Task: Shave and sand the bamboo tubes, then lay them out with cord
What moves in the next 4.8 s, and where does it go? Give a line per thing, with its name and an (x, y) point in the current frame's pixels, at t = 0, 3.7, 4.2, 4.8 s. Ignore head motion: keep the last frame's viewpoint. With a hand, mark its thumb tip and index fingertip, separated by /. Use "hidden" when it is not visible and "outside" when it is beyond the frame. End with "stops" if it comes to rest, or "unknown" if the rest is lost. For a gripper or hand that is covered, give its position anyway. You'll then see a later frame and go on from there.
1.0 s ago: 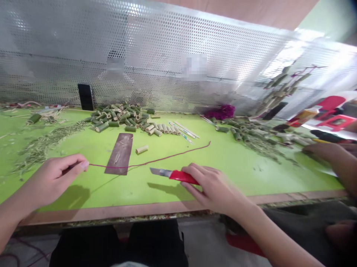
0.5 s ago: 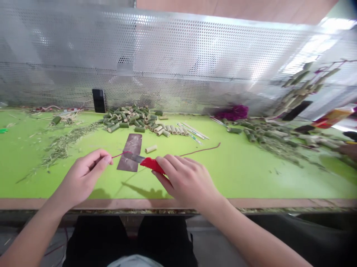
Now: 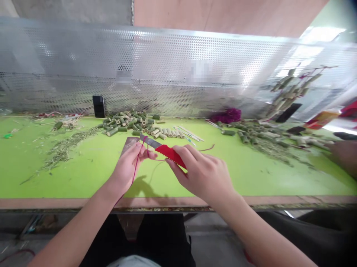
red utility knife: (166, 151) (182, 154) stops
short magenta cord: (159, 160) (114, 145) stops
long magenta cord: (134, 174) (121, 180) (116, 126) (131, 155)
left hand: (143, 140)/(143, 153) (127, 141)/(117, 173) unknown
right hand: (170, 156)/(174, 154) (126, 143)/(135, 155) (129, 151)/(136, 161) (135, 149)/(144, 159)

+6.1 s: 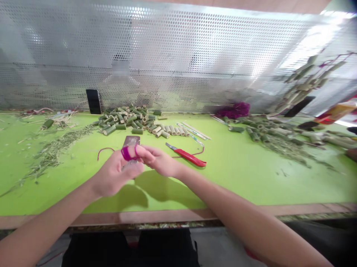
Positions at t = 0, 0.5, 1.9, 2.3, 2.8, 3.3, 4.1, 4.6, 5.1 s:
long magenta cord: (127, 153) (129, 150) (139, 141) (141, 141) (167, 132) (129, 121) (118, 131) stops
left hand: (143, 160)/(153, 161) (112, 129)/(140, 130) (154, 147)/(153, 136) (157, 144)/(157, 135) (157, 172)/(161, 175) (114, 128)/(109, 131) (111, 130)/(106, 130) (115, 133)/(109, 132) unknown
right hand: (136, 153)/(131, 155) (136, 147)/(138, 151) (145, 142)/(141, 144) (146, 140)/(143, 142) (173, 129)/(170, 131) (133, 117)/(131, 118) (122, 129)/(122, 129) (157, 119)/(157, 121) (172, 137)/(171, 139)

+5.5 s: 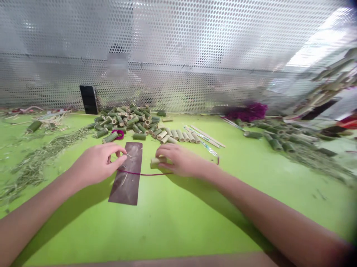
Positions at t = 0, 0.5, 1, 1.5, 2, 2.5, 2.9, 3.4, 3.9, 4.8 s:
red utility knife: (198, 172) (198, 172) (198, 172) (198, 172) (198, 172) (200, 174) (204, 172) (240, 141) (243, 158) hidden
pale shaved bamboo tube: (157, 162) (186, 144) (168, 170) (168, 170) (168, 170) (168, 170) (168, 170) (168, 170) (168, 170) (158, 168)
left hand: (127, 156)/(125, 155) (125, 158)/(124, 158) (130, 164)/(130, 165) (130, 166)/(131, 167) (130, 166)/(131, 169) (131, 168)/(132, 170) (131, 170)/(132, 172) (131, 171)/(133, 174) (131, 172)/(134, 174) (158, 176)/(158, 158)
right hand: (159, 164)/(157, 161) (179, 140)/(180, 146) (168, 145)/(171, 141) (175, 144)/(175, 144) (171, 153)/(173, 148) (178, 172)/(181, 168) (179, 159)/(182, 161) (226, 124)/(226, 130) (217, 140)/(222, 145) (184, 144)/(174, 127)

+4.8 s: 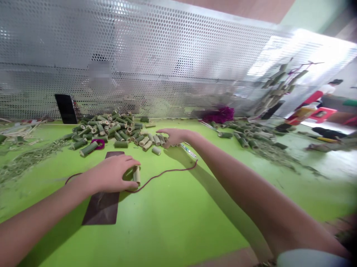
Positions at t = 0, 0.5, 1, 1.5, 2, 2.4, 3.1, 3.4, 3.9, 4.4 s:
pale shaved bamboo tube: (137, 175) (141, 161) (138, 158) stops
pale shaved bamboo tube: (147, 145) (147, 145) (147, 145) (150, 141) (122, 210) (120, 209) (120, 171) (132, 157) (134, 156) (132, 154)
long shaved bamboo tube: (157, 140) (157, 140) (152, 137) (165, 122) (136, 210) (130, 211) (148, 156) (145, 160) stops
left hand: (139, 183)/(140, 164) (141, 169)/(145, 156) (144, 148)/(148, 141) (148, 147)/(153, 140) (127, 229)/(124, 197) (125, 234)/(123, 202) (125, 183)/(120, 167) (137, 166)/(132, 153) (149, 168)/(143, 155) (147, 173)/(145, 151)
right hand: (165, 148)/(156, 132) (160, 148)/(152, 131) (155, 144)/(146, 135) (166, 133)/(164, 112) (143, 233)/(127, 182) (134, 238)/(125, 191) (149, 167)/(143, 145) (147, 167)/(141, 149) (142, 171)/(142, 153) (162, 148)/(158, 131)

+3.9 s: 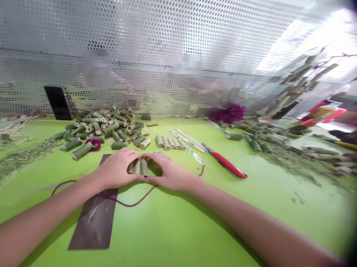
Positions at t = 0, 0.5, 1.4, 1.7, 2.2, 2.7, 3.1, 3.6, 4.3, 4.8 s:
long shaved bamboo tube: (144, 167) (145, 167) (149, 169) (140, 183) (139, 187) (140, 192) (141, 197) stops
long shaved bamboo tube: (166, 142) (166, 142) (157, 169) (150, 185) (149, 186) (150, 190) (151, 196) stops
left hand: (149, 175)/(143, 158) (147, 181)/(145, 154) (155, 184)/(151, 156) (148, 200)/(147, 165) (147, 204)/(146, 171) (147, 205)/(148, 177) (147, 207)/(151, 182) (148, 210)/(151, 183) stops
right hand: (141, 179)/(141, 157) (164, 151)/(161, 131) (154, 188)/(151, 158) (148, 207)/(144, 168) (147, 212)/(143, 164) (147, 208)/(141, 171) (147, 202)/(142, 173) (153, 186)/(144, 170) (153, 183)/(147, 181) (169, 153)/(166, 147)

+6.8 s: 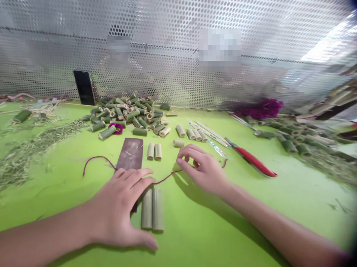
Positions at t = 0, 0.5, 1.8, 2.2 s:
short shaved bamboo tube: (178, 144) (178, 144) (171, 158) (169, 156)
left hand: (161, 245)/(156, 185) (132, 168)/(132, 176) (137, 183)/(127, 198) (137, 181)/(127, 197)
right hand: (178, 158)/(177, 163) (182, 158)/(180, 161) (174, 160)/(168, 157) (188, 146)/(180, 134)

